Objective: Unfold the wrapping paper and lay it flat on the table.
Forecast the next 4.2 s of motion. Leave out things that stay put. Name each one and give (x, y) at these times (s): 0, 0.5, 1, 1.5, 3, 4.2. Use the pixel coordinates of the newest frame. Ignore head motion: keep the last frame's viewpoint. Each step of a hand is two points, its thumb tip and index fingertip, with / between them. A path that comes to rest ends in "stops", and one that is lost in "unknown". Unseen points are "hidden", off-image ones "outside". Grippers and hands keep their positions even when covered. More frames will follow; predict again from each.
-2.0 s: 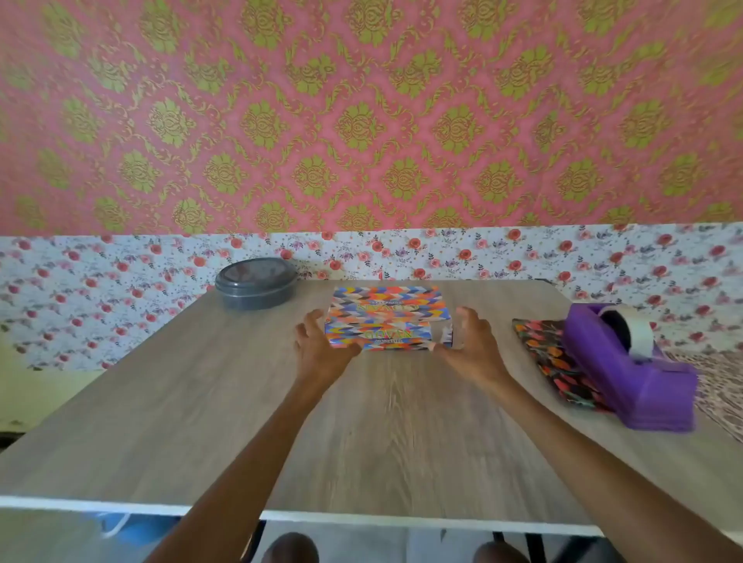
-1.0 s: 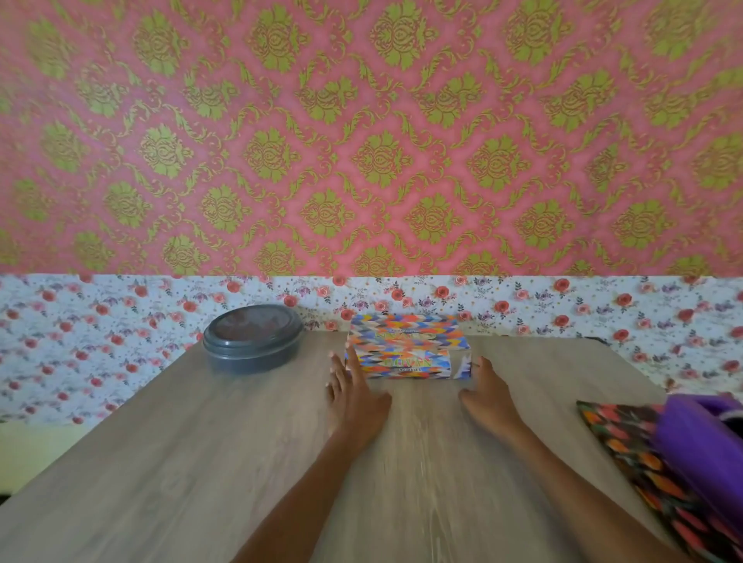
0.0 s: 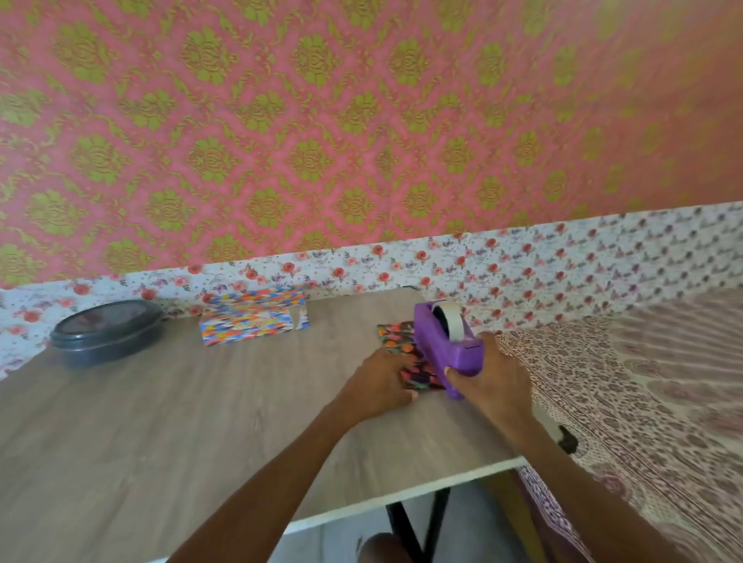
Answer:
tulip-print wrapping paper: (410, 356) (412, 336) (367, 339) (349, 340) (267, 337) (259, 348)
purple tape dispenser: (447, 345) (471, 337) (452, 355) (448, 352) stops
left hand: (414, 396)/(417, 368) (376, 352)/(389, 339) (331, 311)/(342, 306) (310, 279)/(308, 271) (165, 287)/(176, 304) (189, 352)/(169, 321)
right hand: (446, 370)/(477, 340) (475, 366)/(514, 337) (453, 382)/(491, 347) (427, 347)/(461, 309) (329, 279)/(323, 290) (305, 319)/(317, 254)

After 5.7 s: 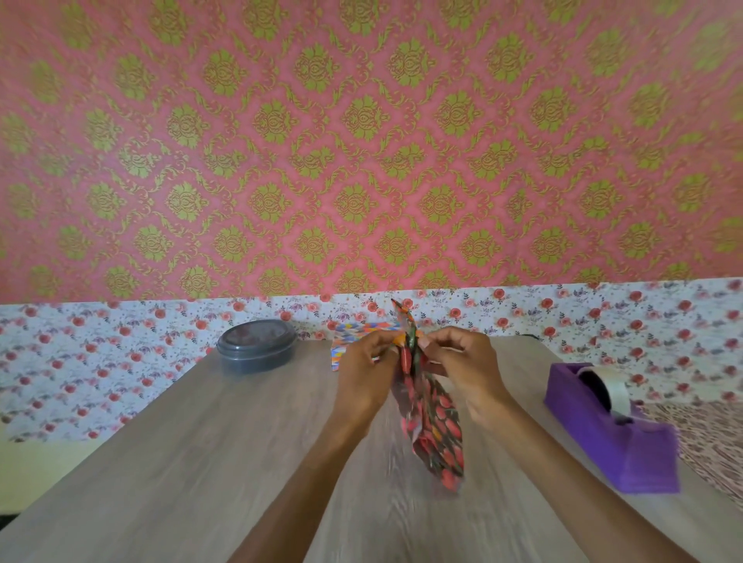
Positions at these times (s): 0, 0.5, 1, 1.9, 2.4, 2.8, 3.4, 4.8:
tulip-print wrapping paper: (426, 404) (425, 400) (396, 360) (389, 341) (382, 368) (392, 356) (386, 357) (395, 418)
left hand: (391, 349)/(409, 339) (390, 347)/(403, 348) (344, 341)/(332, 317) (390, 368)/(388, 387) (316, 372)/(313, 366) (391, 385)/(342, 356) (330, 372)/(300, 343) (401, 426)/(381, 388)
right hand: (420, 340)/(421, 344) (441, 342)/(440, 346) (463, 336)/(466, 331) (401, 362)/(413, 391) (464, 373)/(461, 381) (386, 403)/(428, 360) (458, 369)/(453, 374) (413, 412)/(418, 388)

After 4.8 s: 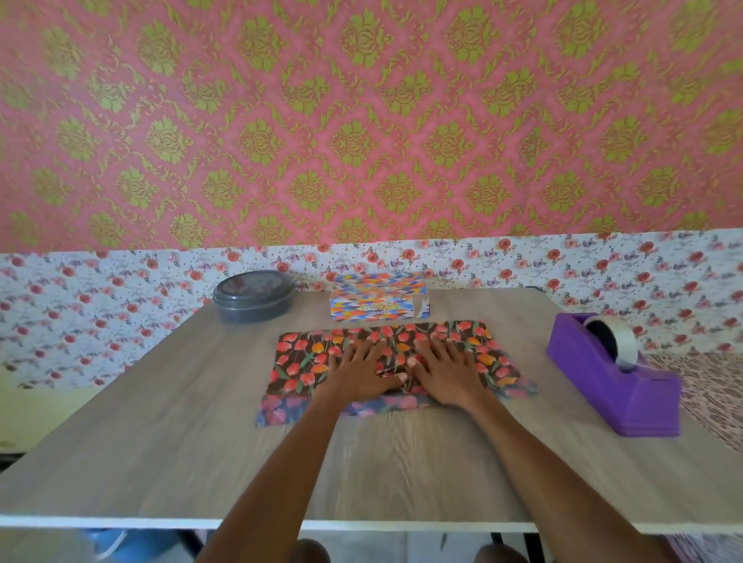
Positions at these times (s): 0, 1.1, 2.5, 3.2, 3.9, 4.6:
tulip-print wrapping paper: (395, 367) (392, 365) (384, 358) (420, 398) (405, 385) (400, 417)
left hand: (402, 375)/(381, 338) (386, 395)/(385, 394) (375, 310)/(377, 268) (381, 284)/(389, 265) (400, 382)/(387, 352) (412, 412)/(401, 375)
right hand: (414, 361)/(419, 339) (424, 371)/(418, 371) (445, 395)/(441, 395) (431, 396)/(426, 391) (422, 428)/(414, 378) (431, 450)/(423, 406)

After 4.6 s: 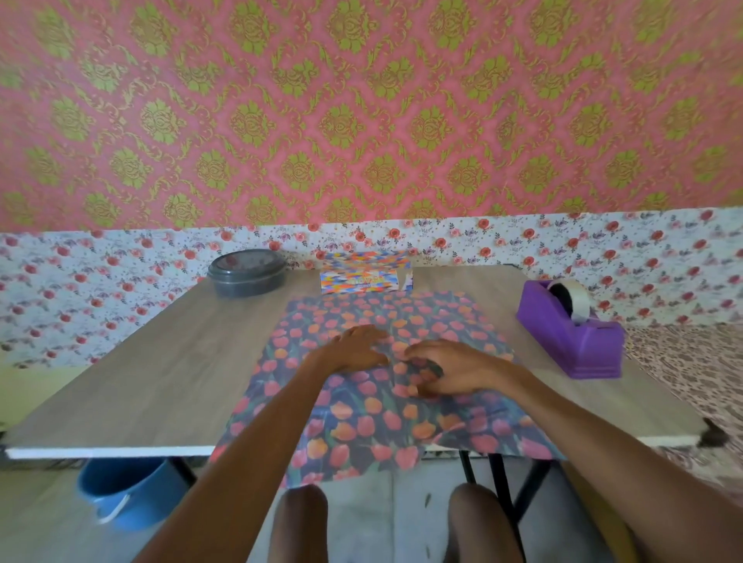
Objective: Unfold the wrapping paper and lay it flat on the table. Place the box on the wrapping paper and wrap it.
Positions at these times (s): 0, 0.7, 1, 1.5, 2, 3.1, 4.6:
multicolored patterned cardboard box: (366, 272) (366, 272) (366, 272) (366, 272) (366, 272) (368, 271) (377, 326)
tulip-print wrapping paper: (385, 377) (371, 367) (373, 369) (376, 379) (392, 392) (386, 385) (386, 385)
left hand: (394, 365)/(386, 337) (447, 381)/(438, 353) (442, 378)/(437, 349) (441, 378)/(430, 352) (398, 370)/(389, 341) (334, 265)/(326, 273) (331, 294)/(331, 288)
right hand: (410, 393)/(404, 360) (511, 480)/(516, 436) (537, 442)/(538, 450) (495, 468)/(503, 458) (432, 367)/(433, 336) (403, 256)/(416, 268) (393, 311)/(407, 281)

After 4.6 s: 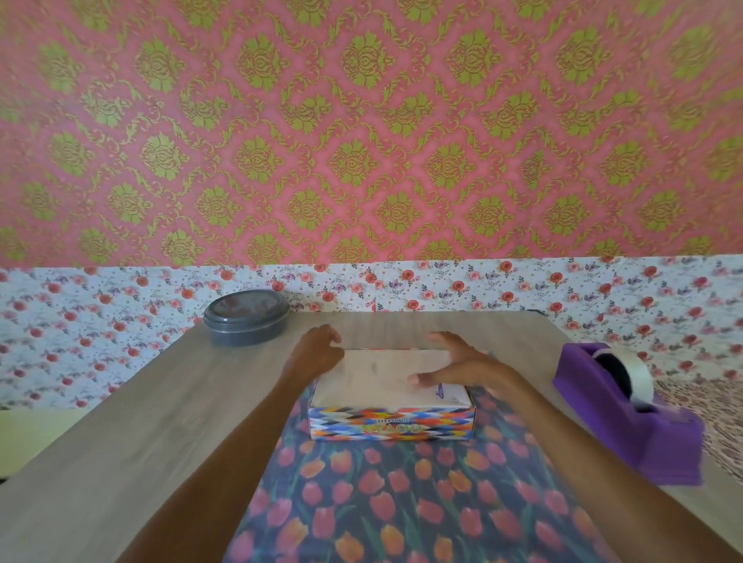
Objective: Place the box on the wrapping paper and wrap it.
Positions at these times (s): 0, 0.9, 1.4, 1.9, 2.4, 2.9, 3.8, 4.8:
multicolored patterned cardboard box: (391, 394) (396, 400) (401, 409) (401, 409) (396, 421) (395, 399) stops
tulip-print wrapping paper: (406, 474) (411, 464) (411, 469) (413, 477) (404, 478) (396, 448) (392, 440) (387, 440)
purple tape dispenser: (627, 411) (627, 411) (627, 411) (627, 411) (627, 411) (627, 411) (627, 411) (573, 386)
left hand: (338, 352)/(338, 344) (354, 326)/(363, 325) (363, 351)/(364, 349) (362, 377)/(366, 377) (386, 406)/(380, 387) (368, 405)/(382, 366) (406, 407)/(403, 365) (406, 407)/(406, 366)
right hand: (411, 380)/(426, 338) (443, 433)/(405, 355) (431, 370)/(428, 349) (416, 368)/(412, 367) (414, 433)/(408, 385) (409, 407)/(409, 363) (432, 402)/(434, 380) (579, 418)/(627, 396)

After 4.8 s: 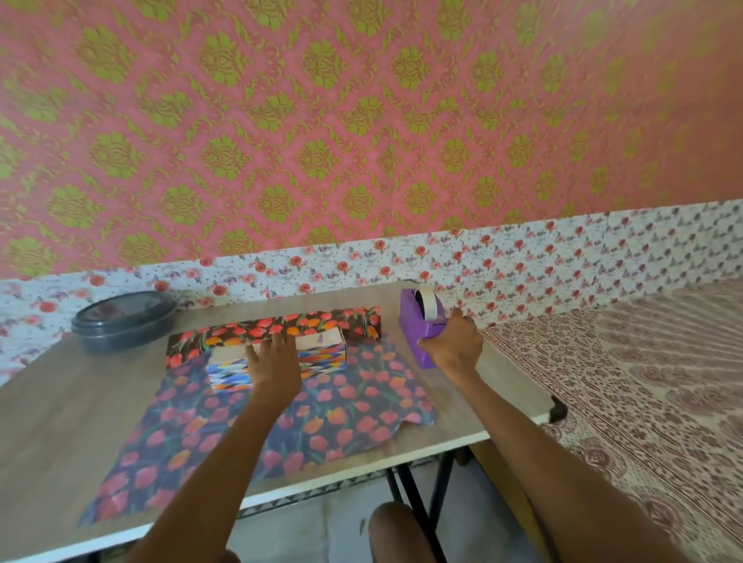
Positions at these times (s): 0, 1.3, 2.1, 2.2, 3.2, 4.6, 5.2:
purple tape dispenser: (421, 326) (410, 315) stops
left hand: (288, 364)/(286, 332) (286, 367)/(285, 332) (292, 366)/(288, 331) (291, 366)/(288, 332) (286, 373)/(253, 298) (292, 373)/(253, 301) (290, 370)/(274, 338)
right hand: (417, 344)/(448, 323) (419, 311)/(417, 307) (419, 326)/(427, 324) (424, 332)/(429, 330) (279, 323)/(286, 320) (278, 338)/(283, 323) (294, 332)/(311, 320)

